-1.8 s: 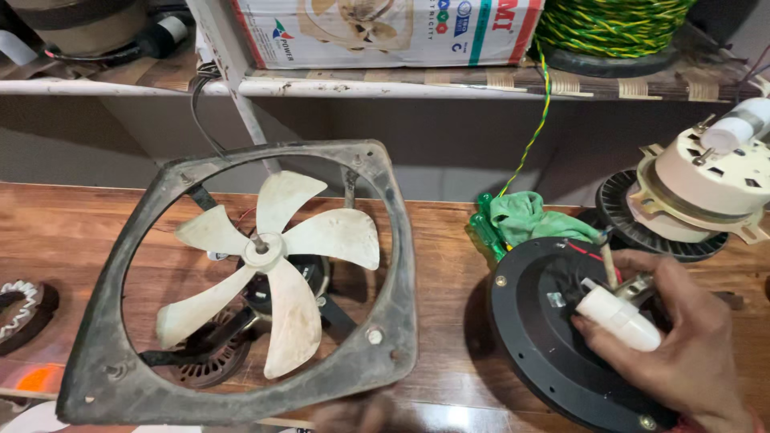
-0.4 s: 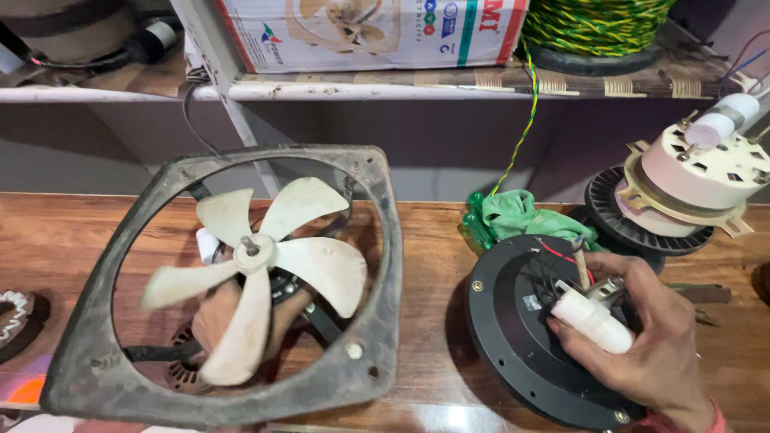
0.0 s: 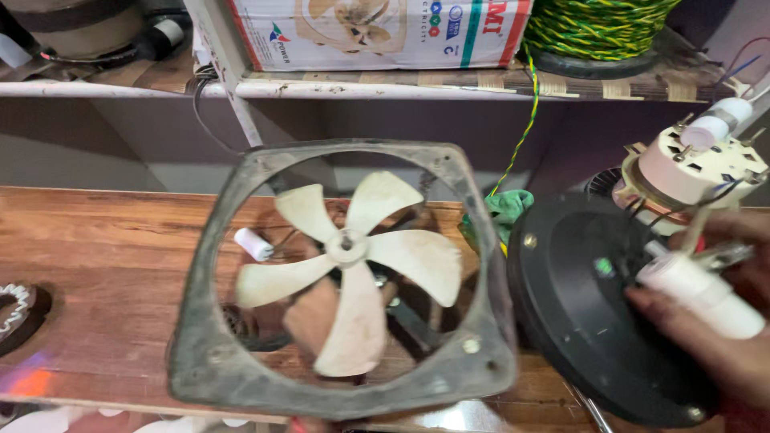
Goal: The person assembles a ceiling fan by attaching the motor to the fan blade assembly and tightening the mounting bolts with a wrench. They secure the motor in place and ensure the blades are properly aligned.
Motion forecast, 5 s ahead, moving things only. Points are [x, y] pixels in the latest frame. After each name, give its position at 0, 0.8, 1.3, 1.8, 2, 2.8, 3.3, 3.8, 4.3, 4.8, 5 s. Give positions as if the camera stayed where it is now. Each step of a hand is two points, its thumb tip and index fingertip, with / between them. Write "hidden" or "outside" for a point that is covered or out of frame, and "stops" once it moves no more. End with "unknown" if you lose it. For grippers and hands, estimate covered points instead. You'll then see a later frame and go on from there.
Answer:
black ceiling fan motor with white capacitor: [626, 303] [511, 232] [473, 235] [363, 204] [276, 190] [210, 247] stops
metal-framed exhaust fan with white blades: [349, 262] [426, 271] [426, 271] [426, 271] [426, 271] [418, 243] [423, 242] [431, 244] [430, 240] [425, 199] [420, 194]
left hand: [362, 308]/[342, 284] [396, 363]/[396, 310] [387, 206]/[417, 190] [270, 190]/[300, 181] [176, 192]/[207, 177] [185, 251]/[173, 249] [175, 252]/[171, 238] [187, 266]/[150, 262] [367, 277]/[356, 247] [361, 247]/[357, 201] [368, 233]/[365, 200]
right hand: [636, 295]/[682, 229] [516, 212]/[539, 126] [471, 218]/[481, 124] [522, 184]/[540, 31] [533, 223]/[533, 134] [505, 242]/[519, 176] [528, 245]/[533, 185] [592, 227]/[578, 187] [537, 251]/[547, 208] [532, 160]/[532, 165] [522, 147]/[521, 160]

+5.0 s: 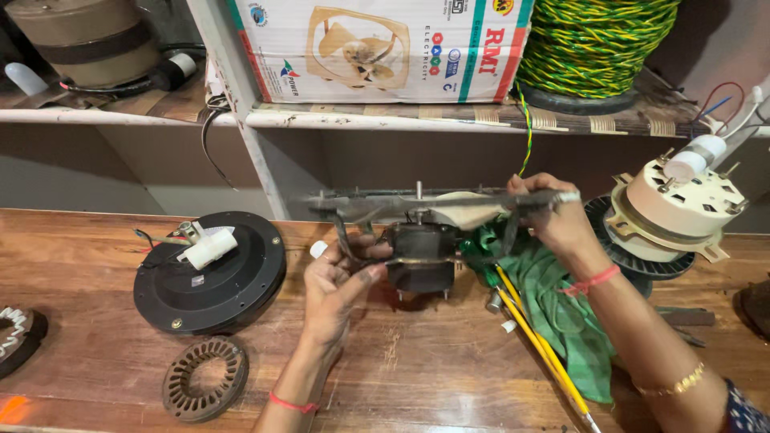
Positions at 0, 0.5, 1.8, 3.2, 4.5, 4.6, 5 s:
metal-framed exhaust fan with white blades: [422, 230] [416, 229] [421, 226] [417, 225] [409, 207] [409, 204] [409, 199]
silver offset ring wrench: hidden hidden hidden hidden [608, 363] [640, 281] [521, 300]
green cloth rag: [557, 307] [557, 307] [557, 307] [562, 277] [533, 278] stops
left hand: [372, 266]/[369, 235] [375, 263]/[377, 255] [432, 271]/[410, 238] [422, 264]/[400, 238] [413, 241]/[401, 206] [411, 239]/[400, 207] [408, 235]/[401, 208]
right hand: [513, 186]/[512, 198] [493, 179]/[490, 184] [482, 256]/[463, 246] [535, 317]/[541, 300] [608, 269]/[598, 280] [641, 263]/[620, 268] [470, 291]/[479, 293]

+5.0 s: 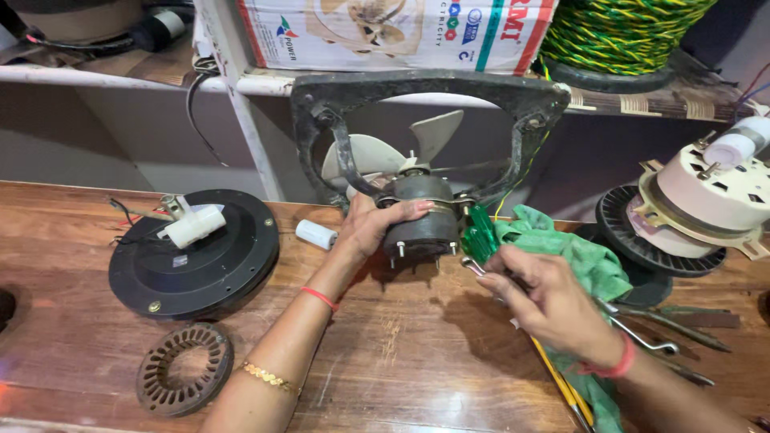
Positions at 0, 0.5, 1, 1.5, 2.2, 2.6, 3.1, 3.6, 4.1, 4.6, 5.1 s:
silver offset ring wrench: [541, 289] [534, 280] [537, 277] [547, 280] [574, 280] [543, 293] [535, 296] [539, 284] [556, 255] [556, 304] [541, 302]
right hand: [485, 277]/[493, 279] [474, 280]/[483, 276] [474, 274]/[484, 270] [472, 283]/[484, 282] [490, 287]/[486, 280] [480, 280]/[486, 276] [470, 282]/[484, 285] [471, 273]/[486, 272] [478, 294]/[472, 282] [479, 334]/[487, 321] [445, 267]/[462, 276]

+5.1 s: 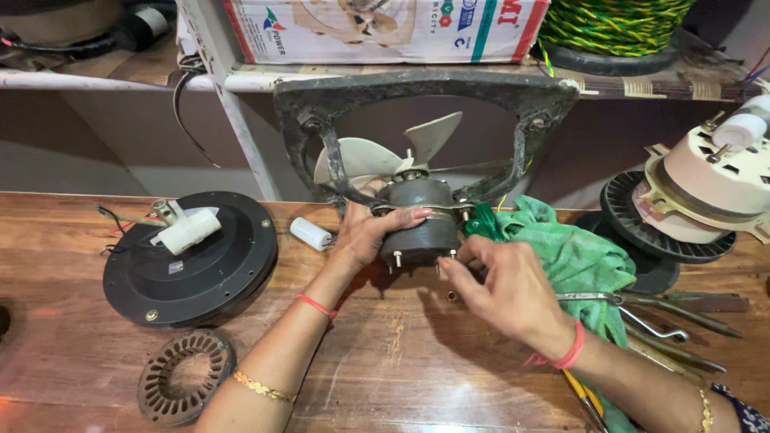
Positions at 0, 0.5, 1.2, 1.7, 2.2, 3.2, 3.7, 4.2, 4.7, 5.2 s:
metal-framed exhaust fan with white blades: [415, 174] [415, 178] [415, 178] [412, 179] [413, 182] [411, 180] [415, 184] [401, 182] stops
left hand: [419, 219]/[403, 186] [419, 223]/[404, 186] [416, 220]/[400, 189] [415, 221]/[404, 194] [417, 227]/[403, 196] [414, 223]/[399, 193] [423, 229]/[406, 209] [432, 217]/[402, 202] [435, 227]/[390, 202] [432, 232]/[385, 203]
right hand: [444, 261]/[462, 269] [444, 273]/[467, 267] [435, 279]/[467, 271] [437, 276]/[464, 269] [440, 279]/[472, 274] [435, 282]/[464, 274] [442, 269]/[464, 271] [454, 247]/[465, 248] [463, 266]/[466, 249] [474, 261]/[467, 241]

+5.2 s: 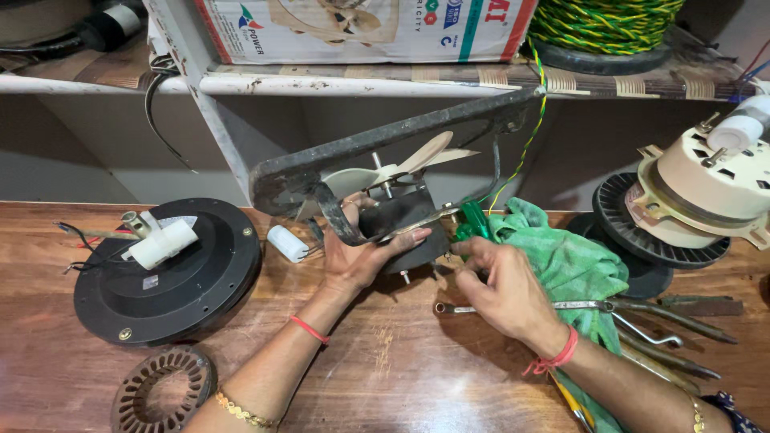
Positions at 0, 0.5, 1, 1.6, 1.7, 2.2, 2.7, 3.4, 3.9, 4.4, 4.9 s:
left hand: [421, 241]/[373, 209] [423, 243]/[381, 212] [425, 245]/[379, 207] [427, 245]/[385, 210] [427, 245]/[389, 210] [427, 245]/[401, 208] stops
right hand: [465, 271]/[458, 249] [444, 267]/[470, 269] [450, 270]/[465, 260] [445, 272]/[464, 267] [446, 271]/[464, 262] [446, 263]/[466, 265] [447, 272]/[468, 268] [448, 279]/[469, 271] [445, 284]/[466, 275] [448, 280]/[468, 268] [446, 285]/[468, 277]

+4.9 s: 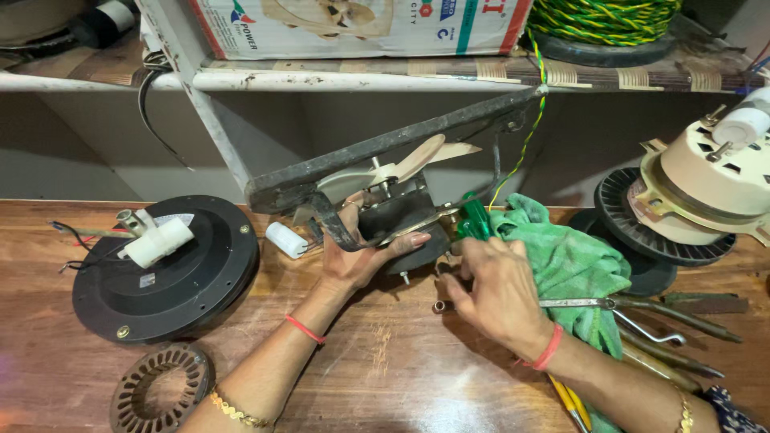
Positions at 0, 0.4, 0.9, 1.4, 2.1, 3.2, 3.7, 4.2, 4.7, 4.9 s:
metal-framed exhaust fan with white blades: [390, 195] [393, 193] [393, 195] [391, 195] [391, 198] [392, 177] [393, 168] [393, 168] [391, 167] [385, 166]
silver offset ring wrench: [541, 303] [541, 303] [541, 303] [541, 303] [541, 303] [556, 278] [556, 270] [559, 270] [545, 274] [516, 287]
left hand: [424, 242]/[398, 200] [424, 242]/[397, 199] [424, 241]/[390, 195] [424, 241]/[390, 191] [421, 246]/[390, 194] [407, 223]/[384, 203] [398, 205]/[383, 186] [399, 207]/[383, 181] [392, 204]/[384, 179] [384, 204]/[380, 178]
right hand: [445, 281]/[468, 274] [450, 279]/[469, 271] [451, 277]/[470, 268] [455, 283]/[461, 264] [463, 288]/[465, 265] [513, 296]/[490, 271] [508, 287]/[480, 266] [508, 296]/[482, 264] [504, 291]/[483, 269] [479, 283]/[476, 277]

